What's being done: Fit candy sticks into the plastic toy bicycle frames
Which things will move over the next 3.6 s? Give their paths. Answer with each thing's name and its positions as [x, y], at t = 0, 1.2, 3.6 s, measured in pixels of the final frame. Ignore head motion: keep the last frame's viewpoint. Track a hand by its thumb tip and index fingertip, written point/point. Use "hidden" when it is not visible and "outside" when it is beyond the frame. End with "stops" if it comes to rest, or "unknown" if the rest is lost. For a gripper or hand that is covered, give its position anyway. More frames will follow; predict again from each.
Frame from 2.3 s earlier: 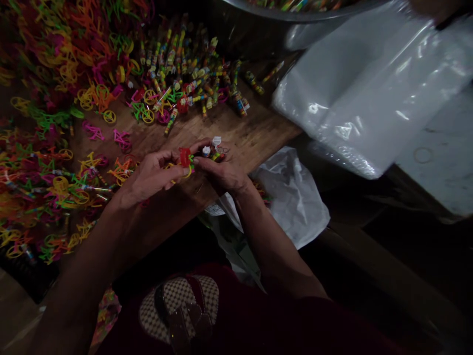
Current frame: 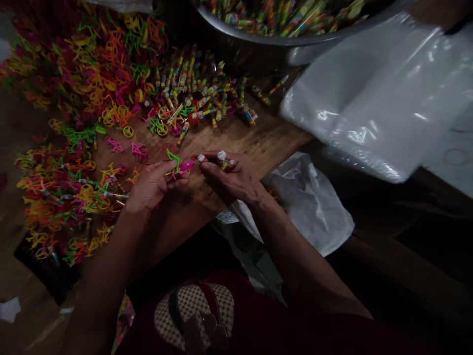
green toy bicycle with reddish wheels: [177, 165] [195, 175] [71, 189]
bunch of candy sticks with white caps: [223, 161] [242, 161] [199, 173]
left hand: [181, 160]/[179, 166] [202, 176]/[199, 178] [81, 184]/[79, 173]
right hand: [196, 166]/[192, 166] [212, 166]/[207, 168] [182, 173]/[183, 173]

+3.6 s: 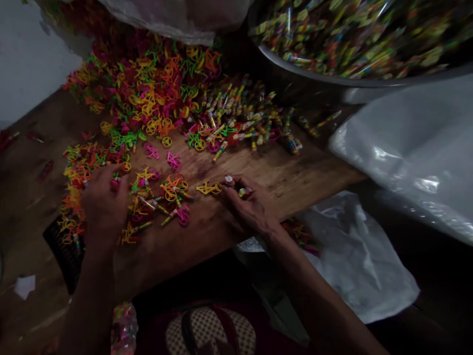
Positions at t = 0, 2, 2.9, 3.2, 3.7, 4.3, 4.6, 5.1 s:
green toy bicycle with yellow and red wheels: hidden [186, 143] [216, 165] [219, 179] [225, 182] [231, 172] [228, 172] [225, 181]
bunch of candy sticks with white caps: [240, 189] [261, 174] [270, 179] [285, 166] [275, 177] [283, 182] [274, 189] [281, 187]
colorful wrapped candy stick: hidden hidden [241, 165] [254, 157] [242, 168] [250, 170] [241, 173] [248, 171]
left hand: [127, 178]/[125, 168] [188, 148]/[188, 144] [227, 176]/[220, 175] [224, 185]/[220, 186] [233, 192]/[229, 190] [240, 182]/[230, 181] [243, 178]/[234, 182] [234, 185]/[224, 187]
right hand: [222, 186]/[221, 186] [241, 171]/[236, 172] [246, 173]/[235, 171] [256, 165]/[247, 159] [248, 174]/[239, 171] [253, 175]/[246, 168] [248, 179]/[238, 173] [257, 177]/[247, 168]

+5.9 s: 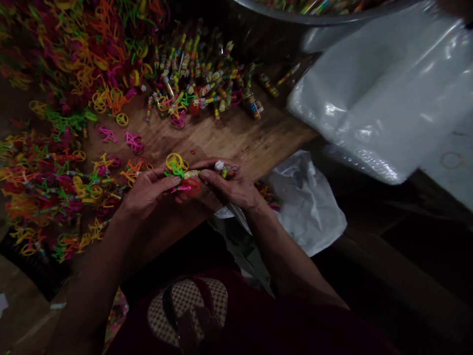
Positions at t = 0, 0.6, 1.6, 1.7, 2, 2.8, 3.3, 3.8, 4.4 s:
green toy bicycle with yellow and red wheels: [180, 173] [193, 182] hidden hidden hidden hidden hidden hidden hidden
orange toy bicycle with yellow and green wheels: hidden hidden hidden hidden hidden hidden hidden [101, 209] [131, 257]
bunch of candy sticks with white caps: [222, 170] [231, 177] [172, 118] [165, 116] [182, 124] [119, 120] [117, 134] [128, 201] [165, 263]
colorful wrapped candy stick: [192, 175] [202, 182] hidden hidden hidden hidden hidden hidden hidden
left hand: [186, 180]/[185, 176] [197, 189]/[190, 191] [68, 154]/[66, 178] [70, 153]/[64, 169] [98, 110]/[88, 119] [73, 161]/[69, 149] [56, 169]/[65, 159] [97, 224]/[98, 206] [131, 261]/[131, 259]
right hand: [198, 174]/[189, 175] [203, 183]/[199, 182] [175, 120]/[167, 114] [169, 116]/[163, 114] [175, 130]/[167, 117] [124, 126]/[125, 125] [113, 137]/[119, 132] [115, 215]/[118, 206] [142, 278]/[135, 252]

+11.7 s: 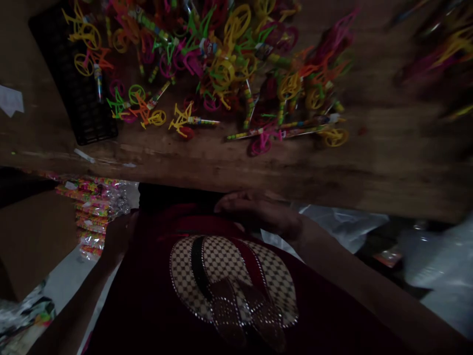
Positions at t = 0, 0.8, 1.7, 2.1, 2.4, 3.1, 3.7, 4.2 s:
left hand: [142, 216]/[141, 225] [172, 225]/[169, 215] [185, 214]/[181, 204] [182, 213]/[178, 202] [183, 221]/[181, 205] [180, 222]/[184, 215] [187, 218]/[184, 214] [189, 219]/[185, 213]
right hand: [218, 208]/[221, 213] [194, 206]/[190, 199] [198, 207]/[195, 210] [183, 215]/[174, 201] [186, 215]/[181, 206] [191, 223]/[185, 213] [210, 213]/[197, 198] [204, 214]/[199, 214]

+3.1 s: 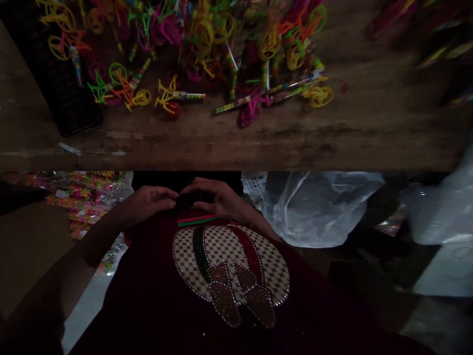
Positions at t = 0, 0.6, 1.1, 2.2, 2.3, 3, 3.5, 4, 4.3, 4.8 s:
left hand: [177, 206]/[180, 201] [184, 201]/[181, 199] [186, 201]/[181, 198] [190, 200]/[186, 199] [190, 200]/[187, 199] [189, 200]/[191, 201] [190, 199]/[192, 199] [188, 198]/[191, 199] stops
right hand: [189, 206]/[181, 197] [207, 191]/[191, 177] [200, 194]/[196, 195] [195, 200]/[186, 202] [195, 199]/[187, 201] [191, 199]/[190, 205] [189, 195]/[181, 196] [192, 195]/[184, 195] [198, 197]/[193, 195] [193, 199]/[195, 204]

